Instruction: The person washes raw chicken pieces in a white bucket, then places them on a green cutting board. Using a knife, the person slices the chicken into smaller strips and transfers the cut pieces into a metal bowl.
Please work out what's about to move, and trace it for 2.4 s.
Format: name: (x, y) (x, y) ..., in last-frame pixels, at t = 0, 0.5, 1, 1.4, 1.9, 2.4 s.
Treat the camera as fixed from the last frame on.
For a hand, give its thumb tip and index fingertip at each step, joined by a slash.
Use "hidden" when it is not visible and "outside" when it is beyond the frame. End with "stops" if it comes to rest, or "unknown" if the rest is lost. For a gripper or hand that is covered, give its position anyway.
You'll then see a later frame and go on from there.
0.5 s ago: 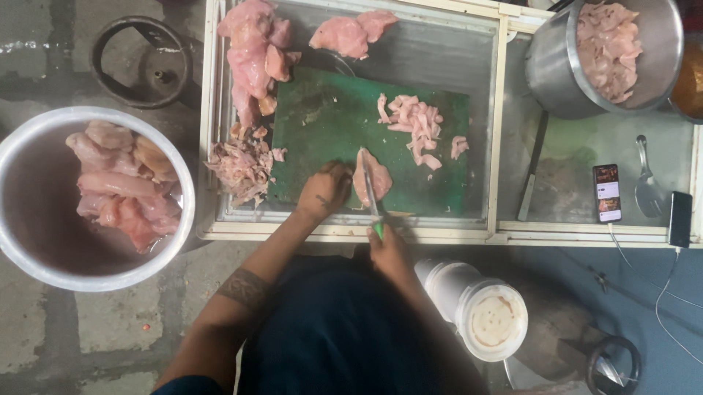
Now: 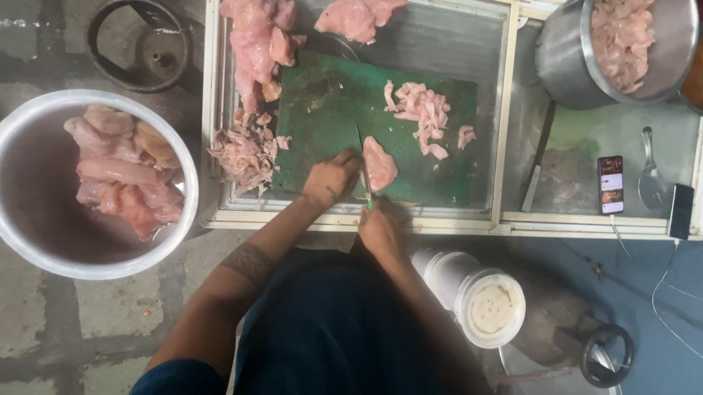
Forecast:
green-handled knife: (366, 178) (371, 187) (373, 212) (368, 187) (401, 239) (421, 215)
left hand: (356, 173)/(358, 165) (359, 171)/(360, 162) (359, 170)/(357, 166) (360, 173)/(356, 161) (292, 167)/(287, 157) (381, 205)/(390, 165)
right hand: (363, 210)/(373, 211) (367, 218)/(376, 218) (373, 243)/(381, 244) (369, 222)/(381, 213) (411, 277)/(417, 276) (412, 254)/(412, 265)

